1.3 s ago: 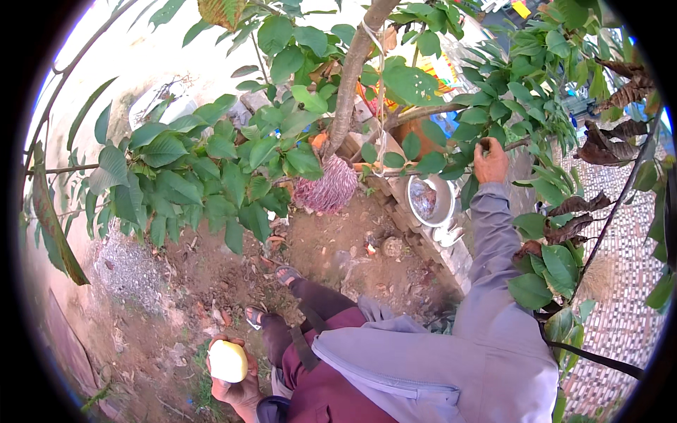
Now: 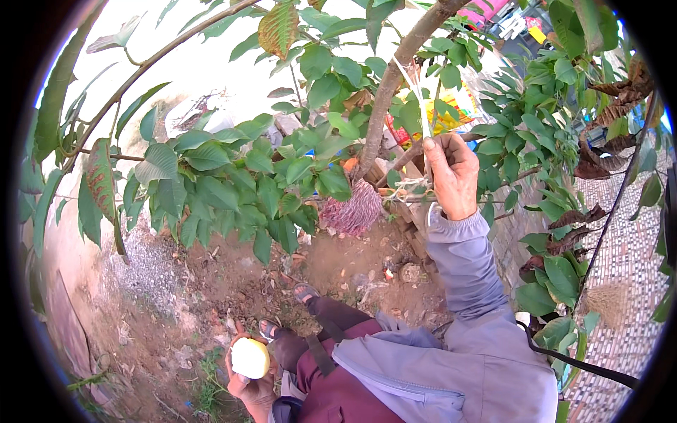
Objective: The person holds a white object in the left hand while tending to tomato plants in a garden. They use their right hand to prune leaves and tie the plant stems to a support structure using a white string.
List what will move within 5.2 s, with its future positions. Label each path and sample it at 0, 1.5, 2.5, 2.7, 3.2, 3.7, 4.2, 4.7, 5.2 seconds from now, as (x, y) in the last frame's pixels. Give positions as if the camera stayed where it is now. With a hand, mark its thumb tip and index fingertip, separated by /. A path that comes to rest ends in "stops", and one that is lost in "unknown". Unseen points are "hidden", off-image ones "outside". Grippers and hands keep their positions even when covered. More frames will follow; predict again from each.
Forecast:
partly eaten pale apple: (250, 357) (235, 377) (228, 369) (229, 366) (223, 369) (223, 377) (230, 381) (229, 378) (225, 376)
white plastic string: (425, 125) (381, 189) (405, 135) (443, 134) (409, 179) (380, 186) (386, 130) (409, 143) (449, 164)
left hand: (242, 371)/(241, 331) (228, 394)/(228, 351) (222, 384)/(220, 345) (219, 382)/(221, 343) (216, 385)/(217, 344) (214, 394)/(218, 353) (222, 398)/(221, 356) (220, 392)/(219, 352) (217, 394)/(219, 352)
right hand: (431, 139)/(433, 148) (344, 295)/(349, 302) (430, 94)/(422, 95) (491, 100)/(480, 110) (428, 175)/(413, 179) (364, 253)/(369, 246) (393, 97)/(407, 102) (398, 163)/(403, 166) (458, 181)/(452, 175)

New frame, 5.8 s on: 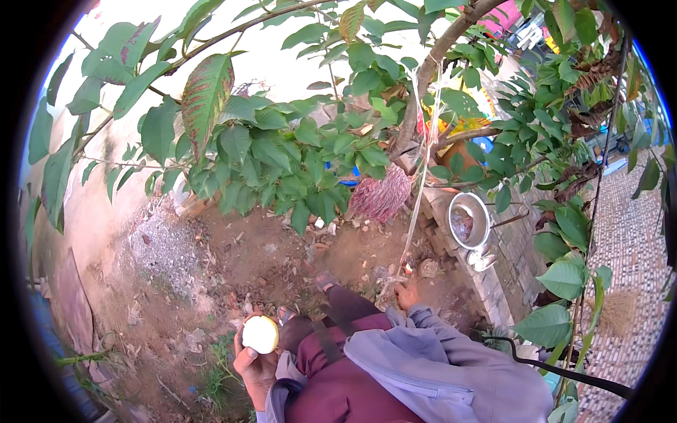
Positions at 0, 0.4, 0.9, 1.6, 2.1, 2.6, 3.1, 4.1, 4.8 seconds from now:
partly eaten pale apple: (260, 334) (274, 321) (271, 324) (306, 345) (325, 361) (404, 406) (411, 418) outside outside
white plastic string: (423, 174) (420, 182) (424, 218) (414, 250) (352, 292) (392, 335) (386, 378) outside (429, 399)
left hand: (254, 349)/(259, 311) (263, 337)/(274, 300) (259, 338)/(273, 303) (290, 352)/(313, 330) (314, 373)/(333, 345) (395, 421)/(414, 394) outside/(417, 406) outside outside
right hand: (394, 281)/(394, 286) (397, 309)/(400, 313) (394, 340)/(397, 343) (389, 378)/(391, 381) (378, 339)/(380, 342) (438, 342)/(438, 347) (427, 385)/(432, 386) (438, 418)/(437, 416) (453, 352)/(452, 350)

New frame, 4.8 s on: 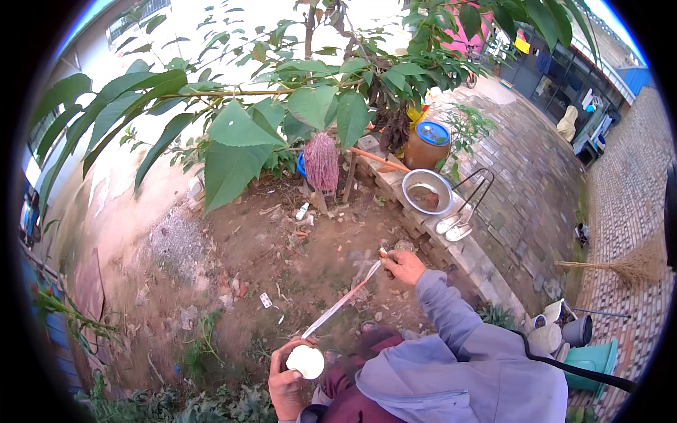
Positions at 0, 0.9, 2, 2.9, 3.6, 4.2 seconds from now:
partly eaten pale apple: (306, 361) (358, 291) (371, 283) (338, 312) (320, 397) outside
white plastic string: (344, 299) (391, 267) (383, 250) (351, 279) (325, 351) outside
left hand: (297, 376)/(306, 341) (354, 300)/(365, 270) (370, 296)/(371, 261) (338, 321)/(329, 287) (318, 422)/(299, 371) outside
right hand: (382, 262)/(386, 266) (407, 268)/(402, 278) (400, 250)/(402, 255) (376, 269)/(377, 269) (351, 326)/(346, 323) (322, 419)/(335, 422)

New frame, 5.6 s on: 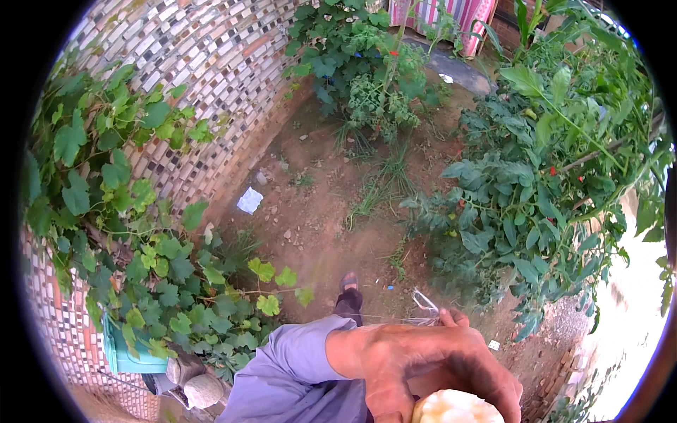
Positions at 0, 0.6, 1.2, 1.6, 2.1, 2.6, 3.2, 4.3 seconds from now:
partly eaten pale apple: (457, 409) outside stops
white plastic string: (425, 307) (417, 183) (466, 45) (469, 44) (445, 7) outside (425, 5) (420, 11)
tall tomato plant stem: (385, 90) (385, 90) (385, 90) (385, 90) (441, 23) (441, 31) (463, 39) (460, 53)
left hand: outside (336, 117)/(356, 119) (402, 17)/(399, 14) outside outside outside outside/(419, 0) (412, 10)/(417, 6)
right hand: (441, 309)/(442, 319) (437, 173)/(436, 186) (475, 34)/(471, 40) (469, 5)/(473, 11) outside outside/(449, 5) (439, 6)/(441, 11) (423, 7)/(427, 8)

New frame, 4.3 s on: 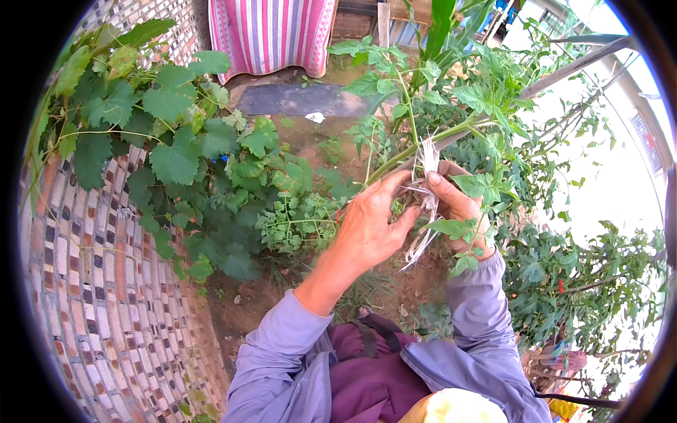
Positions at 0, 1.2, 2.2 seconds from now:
white plastic string: (426, 196) (409, 214) (419, 139)
tall tomato plant stem: (407, 155) (431, 148) (436, 127)
left hand: (408, 197)/(404, 172) (433, 182)/(421, 142) (408, 138)/(409, 106)
right hand: (427, 183)/(425, 171) (398, 270)/(400, 258) (443, 121)/(434, 108)

